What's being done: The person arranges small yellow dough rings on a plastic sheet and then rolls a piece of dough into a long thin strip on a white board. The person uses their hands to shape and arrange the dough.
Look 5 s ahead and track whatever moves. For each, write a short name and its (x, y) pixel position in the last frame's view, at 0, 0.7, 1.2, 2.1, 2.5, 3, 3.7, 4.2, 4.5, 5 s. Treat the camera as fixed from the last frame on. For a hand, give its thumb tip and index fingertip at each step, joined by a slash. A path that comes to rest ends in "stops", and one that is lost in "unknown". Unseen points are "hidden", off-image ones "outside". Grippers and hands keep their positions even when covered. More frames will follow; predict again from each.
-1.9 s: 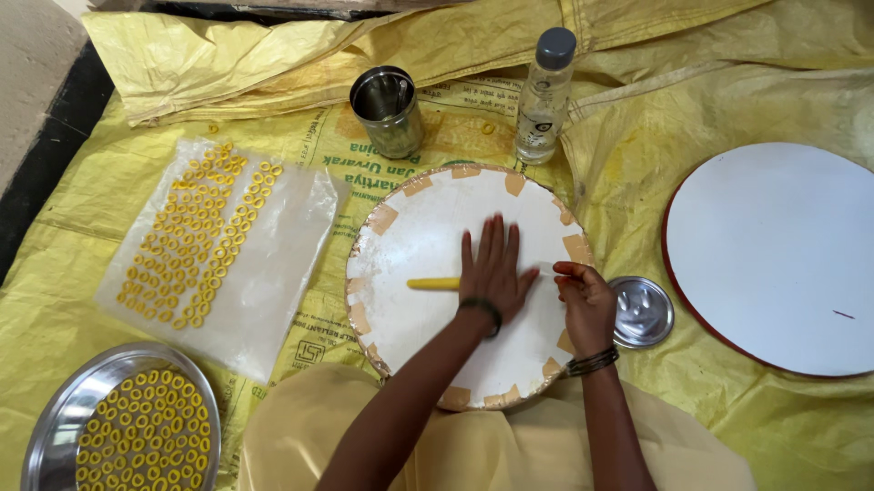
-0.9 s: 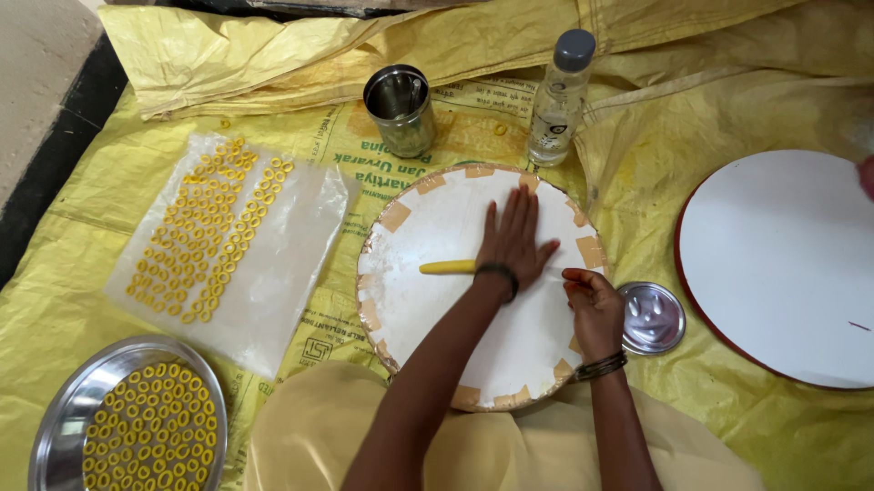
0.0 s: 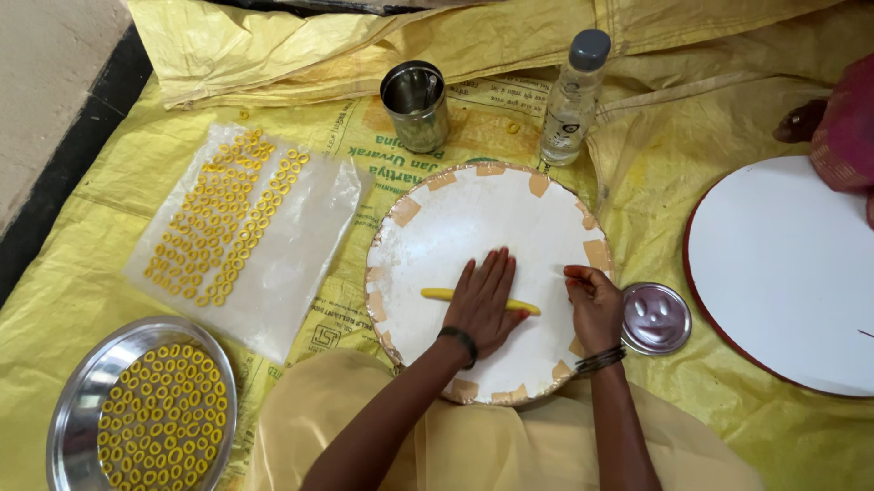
yellow dough strip: (479, 300) (481, 311) (489, 253) (487, 270) (485, 266) (478, 292) (476, 293) (478, 263) (477, 252) (474, 299)
left hand: (527, 308)/(508, 254) (524, 337)/(509, 282) (534, 205)/(508, 160) (495, 248)/(476, 202) (491, 236)/(467, 196) (476, 297)/(468, 250) (475, 300)/(465, 251) (490, 229)/(455, 193) (498, 212)/(468, 169) (521, 326)/(501, 271)

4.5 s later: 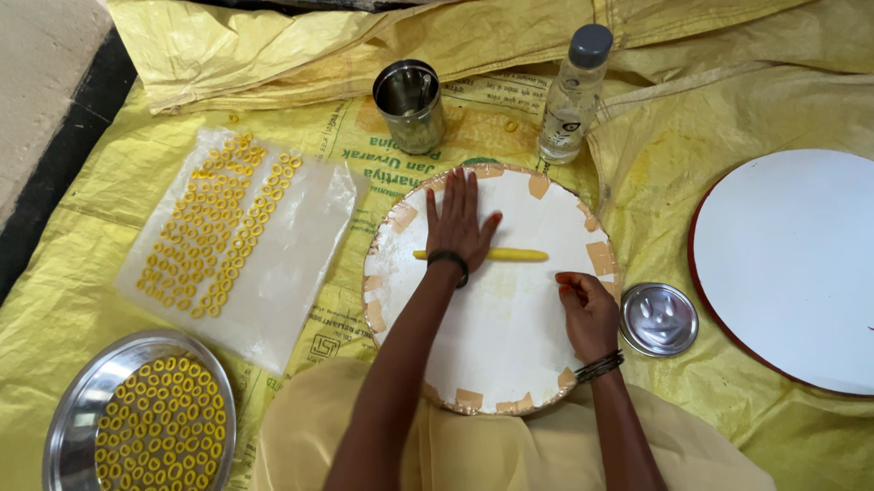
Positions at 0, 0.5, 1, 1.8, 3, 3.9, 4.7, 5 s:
yellow dough strip: (481, 254) (479, 304) (482, 253) (483, 257) (485, 251) (484, 265) (481, 317) (485, 271)
left hand: (500, 212)/(469, 169) (528, 329)/(505, 273) (537, 219)/(507, 171) (547, 220)/(509, 176) (568, 213)/(543, 164) (526, 236)/(498, 185) (502, 342)/(477, 287) (508, 237)/(479, 192)
right hand: (563, 290)/(561, 277) (562, 288)/(559, 277) (562, 288)/(558, 276) (560, 288)/(557, 277) (579, 278)/(573, 268) stops

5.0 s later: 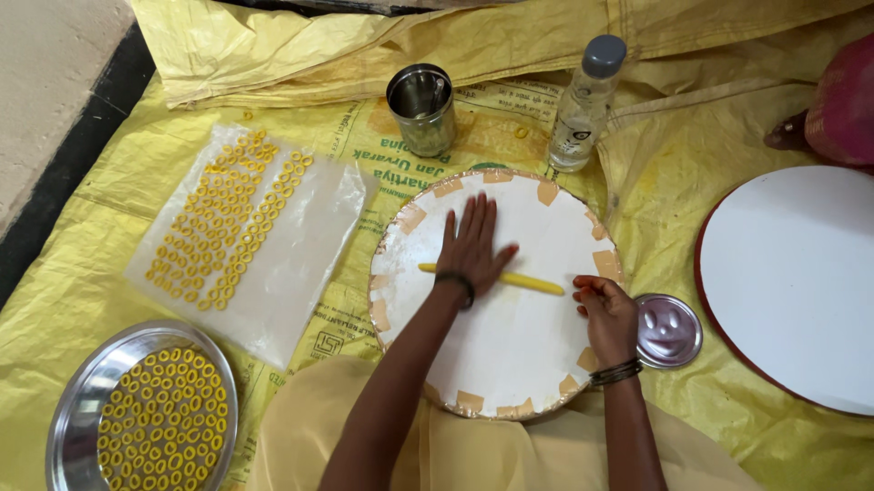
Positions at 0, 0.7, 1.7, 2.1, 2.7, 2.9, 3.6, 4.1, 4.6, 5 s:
yellow dough strip: (492, 276) (493, 283) (494, 277) (494, 277) (494, 277) (494, 277) (495, 283) (498, 254) (493, 296) (499, 260)
left hand: (516, 243)/(489, 197) (515, 278)/(505, 244) (530, 421)/(513, 401) (494, 438)/(481, 370) (504, 442)/(497, 413) (503, 434)/(505, 416) (551, 294)/(531, 245) (563, 225)/(538, 177) (552, 326)/(531, 270) (568, 239)/(545, 191)
right hand: (583, 289)/(576, 280) (585, 303)/(594, 284) outside outside outside outside (596, 259)/(600, 245) (624, 270)/(628, 261) (607, 275)/(611, 267) (610, 274)/(616, 263)

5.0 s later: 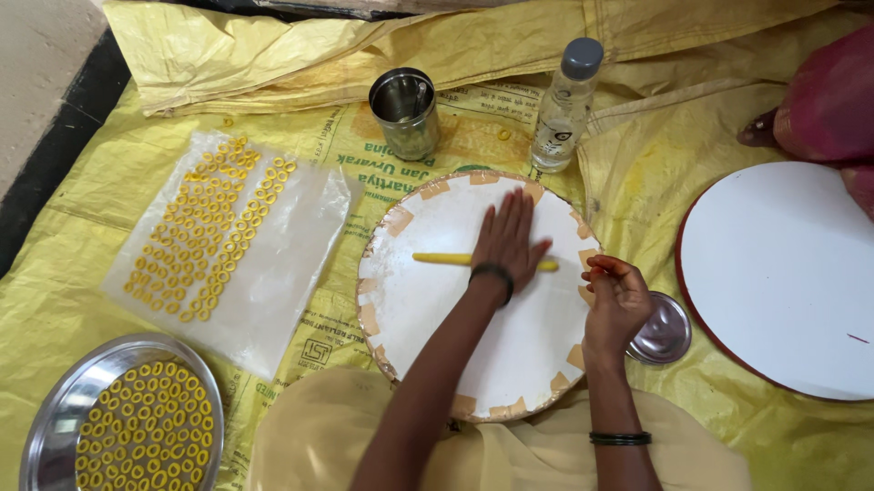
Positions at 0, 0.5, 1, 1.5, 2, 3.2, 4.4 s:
yellow dough strip: (485, 261) (484, 285) (484, 283) (487, 264) (481, 294) (480, 308) (485, 273)
left hand: (552, 238)/(528, 190) (565, 295)/(540, 245) (569, 302)/(543, 247) (574, 256)/(545, 207) (519, 312)/(497, 258) (512, 343)/(488, 282) (479, 250)/(461, 206)
right hand: (595, 270)/(600, 259) (601, 275)/(605, 266) (597, 272)/(602, 262) (596, 273)/(600, 264) (592, 273)/(594, 263) (583, 280)/(584, 270) (580, 280)/(580, 272)

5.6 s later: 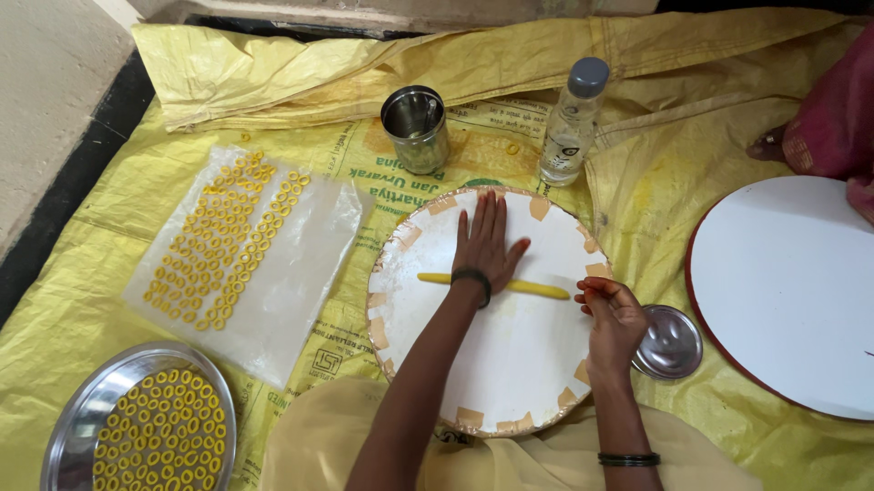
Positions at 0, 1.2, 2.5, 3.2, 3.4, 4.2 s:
yellow dough strip: (493, 282) (491, 306) (496, 297) stops
left hand: (531, 236)/(500, 192) (558, 345)/(541, 287) (521, 327)/(483, 263) (503, 316)/(496, 274) (494, 308)/(497, 276) (483, 304)/(487, 286)
right hand: (589, 292)/(589, 283) (592, 291)/(592, 282) (568, 288)/(570, 275) (497, 299)/(499, 284) (500, 302)/(501, 288) (502, 306)/(506, 299)

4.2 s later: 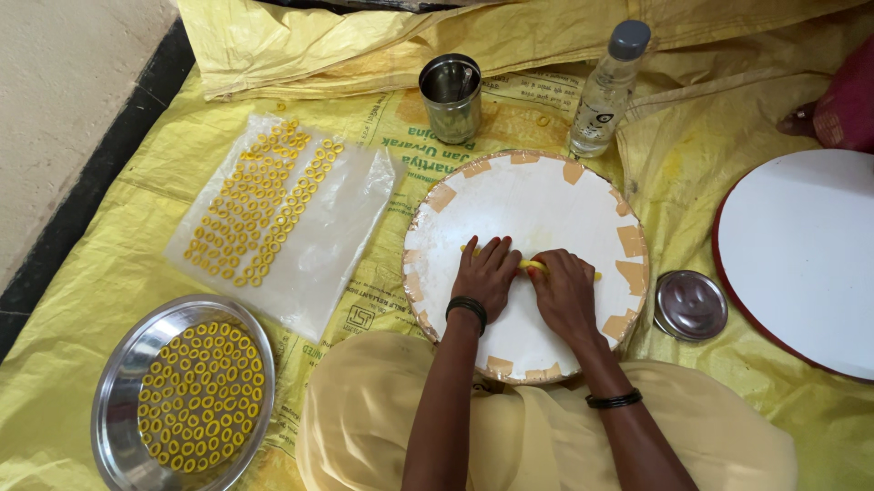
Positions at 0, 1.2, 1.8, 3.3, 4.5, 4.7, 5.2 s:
yellow dough strip: (527, 265) (499, 257) (497, 258) (506, 221) (501, 270) (498, 280) (516, 228)
short yellow dough piece: hidden (555, 251) (771, 271) (765, 266) stops
left hand: (511, 269)/(516, 252) (517, 275)/(508, 243) (514, 275)/(507, 248) (568, 196)/(544, 152) (555, 316)/(540, 263) (551, 336)/(538, 282) (591, 209)/(565, 163)
right hand: (532, 269)/(536, 263) (559, 265)/(567, 255) (765, 273)/(773, 265) (597, 238)/(594, 226) (602, 229)/(600, 217) (607, 232)/(604, 220) (605, 227)/(604, 212)

